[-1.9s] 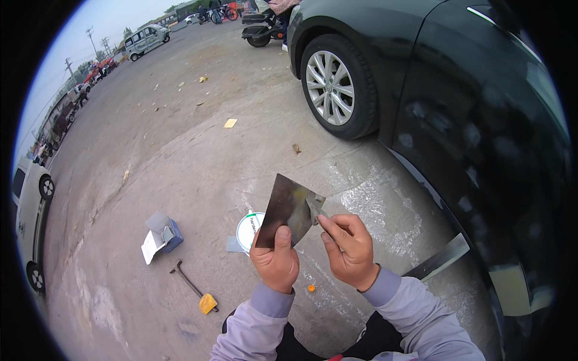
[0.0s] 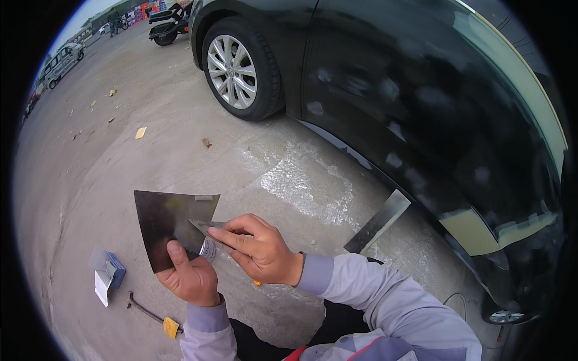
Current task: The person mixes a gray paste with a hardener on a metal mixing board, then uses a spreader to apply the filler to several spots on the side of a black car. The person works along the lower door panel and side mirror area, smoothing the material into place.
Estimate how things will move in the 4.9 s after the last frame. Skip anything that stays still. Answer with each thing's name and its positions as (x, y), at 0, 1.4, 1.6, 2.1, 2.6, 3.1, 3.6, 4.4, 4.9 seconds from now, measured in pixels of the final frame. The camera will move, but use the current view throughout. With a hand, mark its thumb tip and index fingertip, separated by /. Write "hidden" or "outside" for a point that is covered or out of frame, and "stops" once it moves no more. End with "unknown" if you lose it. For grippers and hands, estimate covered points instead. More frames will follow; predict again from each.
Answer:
large metal mixing board: (172, 224) (179, 221) (173, 222) (194, 218) (222, 220) (215, 216) (166, 219) (198, 213) (175, 213)
small metal spreader: (208, 227) (214, 206) (207, 234) (240, 194) (261, 235) (270, 187) (244, 213) (250, 190) (212, 226)
left hand: (169, 247)/(159, 227) (178, 246)/(164, 223) (176, 248)/(163, 227) (164, 227)/(162, 209) (209, 222)/(228, 209) (197, 218)/(209, 207) (155, 236)/(148, 218) (176, 226)/(170, 204) (179, 237)/(168, 217)
right hand: (230, 244)/(212, 227) (241, 237)/(221, 216) (234, 255)/(210, 239) (251, 208)/(235, 194) (253, 207)/(235, 210) (290, 170)/(274, 164) (251, 194)/(247, 201) (264, 193)/(250, 184) (235, 234)/(223, 217)

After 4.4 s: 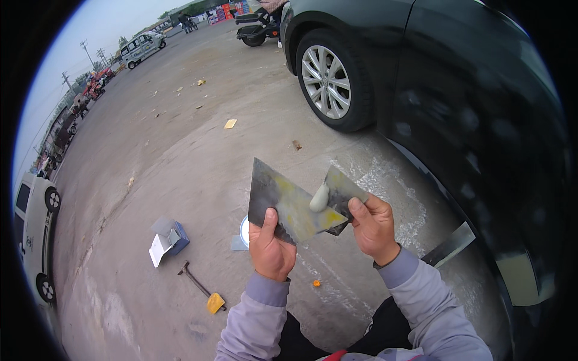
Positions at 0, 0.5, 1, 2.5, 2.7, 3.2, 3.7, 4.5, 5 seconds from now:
large metal mixing board: (289, 204) (270, 199) (285, 204) (304, 203) (306, 197) (327, 190) (371, 147) (406, 140) (416, 164)
small metal spreader: (343, 193) (302, 218) (319, 201) (335, 204) (348, 197) (393, 177) (385, 176) (417, 173) (441, 208)
left hand: (266, 210)/(264, 191) (268, 220)/(262, 201) (276, 226)/(271, 209) (289, 221)/(280, 197) (300, 216)/(293, 194) (308, 192)/(300, 173) (366, 174)/(357, 144) (396, 153)/(394, 131) (403, 158)/(407, 149)
right hand: (355, 198)/(344, 188) (319, 229)/(314, 212) (329, 226)/(324, 209) (341, 233)/(336, 212) (356, 229)/(354, 206) (399, 189)/(389, 175) (390, 200)/(395, 175) (423, 189)/(429, 169) (444, 209)/(445, 199)

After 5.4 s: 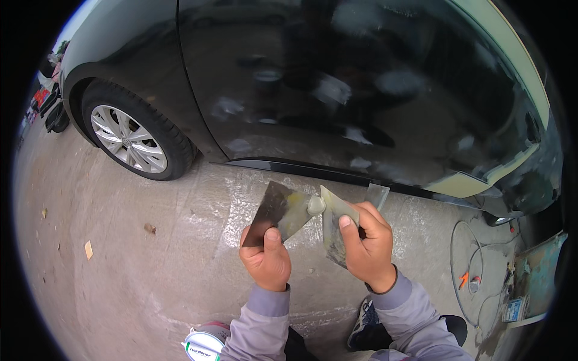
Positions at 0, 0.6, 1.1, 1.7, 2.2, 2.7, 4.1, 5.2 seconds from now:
large metal mixing board: (282, 213) (218, 220) (202, 229) (205, 228) (207, 226) hidden (207, 224) (140, 254)
small metal spreader: (339, 224) (358, 133) (351, 104) (352, 102) (363, 123) (414, 95) (376, 63) (275, 127)
left hand: (273, 230)/(270, 215) (199, 234)/(199, 213) (182, 246)/(184, 221) unknown
right hand: (345, 218)/(341, 204) (366, 152)/(359, 127) (339, 119)/(323, 97) (339, 115)/(324, 93) (353, 132)/(339, 109) (410, 107)/(391, 86) (374, 73)/(347, 55) (277, 150)/(254, 140)

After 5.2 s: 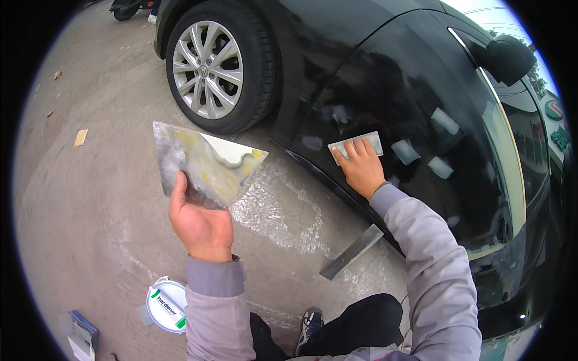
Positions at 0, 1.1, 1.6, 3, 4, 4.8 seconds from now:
large metal mixing board: (204, 166) (252, 173) (252, 166) (195, 162) (193, 163) (263, 167)
small metal spreader: (356, 147) (339, 165) (328, 190) (330, 142) (332, 144) (379, 234)
left hand: (178, 174)/(186, 154) (226, 173)/(233, 157) (240, 180)/(236, 163) (178, 174)/(175, 157) (178, 174)/(176, 159) (239, 172)/(246, 158)
right hand: (346, 162)/(336, 146) (354, 162)/(346, 146) (327, 195)/(322, 180) (326, 162)/(320, 148) (322, 162)/(322, 150) (382, 243)/(378, 233)

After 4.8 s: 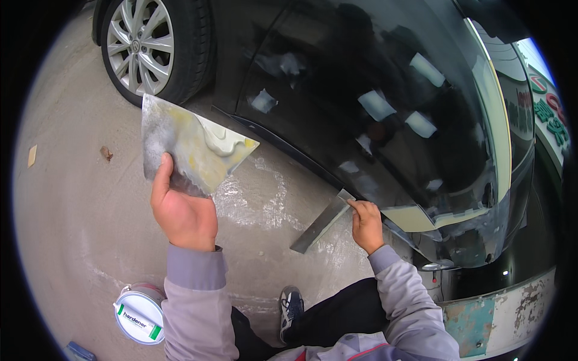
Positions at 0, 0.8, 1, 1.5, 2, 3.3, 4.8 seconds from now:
large metal mixing board: (191, 144) (201, 150) (198, 152) (193, 153) (197, 153) hidden (219, 155)
small metal spreader: (350, 202) (368, 165) (365, 159) (362, 165) (366, 165) (363, 160) (352, 174)
left hand: (161, 157)/(172, 137) (177, 155)/(188, 137) (176, 156)/(185, 138) (174, 157)/(183, 140) (178, 155)/(188, 140) unknown
right hand: (355, 212)/(349, 202) (354, 171)/(362, 151) (350, 164)/(357, 144) (345, 174)/(352, 153) (351, 169)/(357, 151) (343, 162)/(350, 142) (342, 190)/(339, 176)

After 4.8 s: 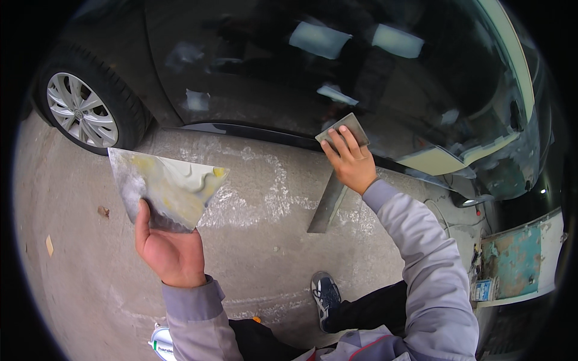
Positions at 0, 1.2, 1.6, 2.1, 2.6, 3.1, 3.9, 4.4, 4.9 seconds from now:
large metal mixing board: (163, 188) (160, 190) (225, 189) (218, 183) (223, 188) (207, 194) (214, 191) (211, 201) (205, 205)
small metal spreader: (343, 134) (342, 150) (337, 175) (305, 203) (337, 176) (350, 137) (352, 156) (370, 148) (357, 157)
left hand: (138, 202)/(147, 177) (133, 207)/(142, 181) (190, 198)/(198, 174) (207, 203)/(200, 186) (213, 203)/(207, 187) (182, 205)/(182, 183) (188, 202)/(190, 180) (183, 210)/(187, 187) (179, 215)/(186, 193)
right hand: (338, 156)/(328, 142) (342, 164)/(341, 147) (366, 174)/(344, 167) (308, 199)/(304, 189) (353, 171)/(349, 157) (335, 147)/(330, 126) (338, 166)/(337, 147) (357, 154)/(355, 137) (350, 164)/(347, 146)

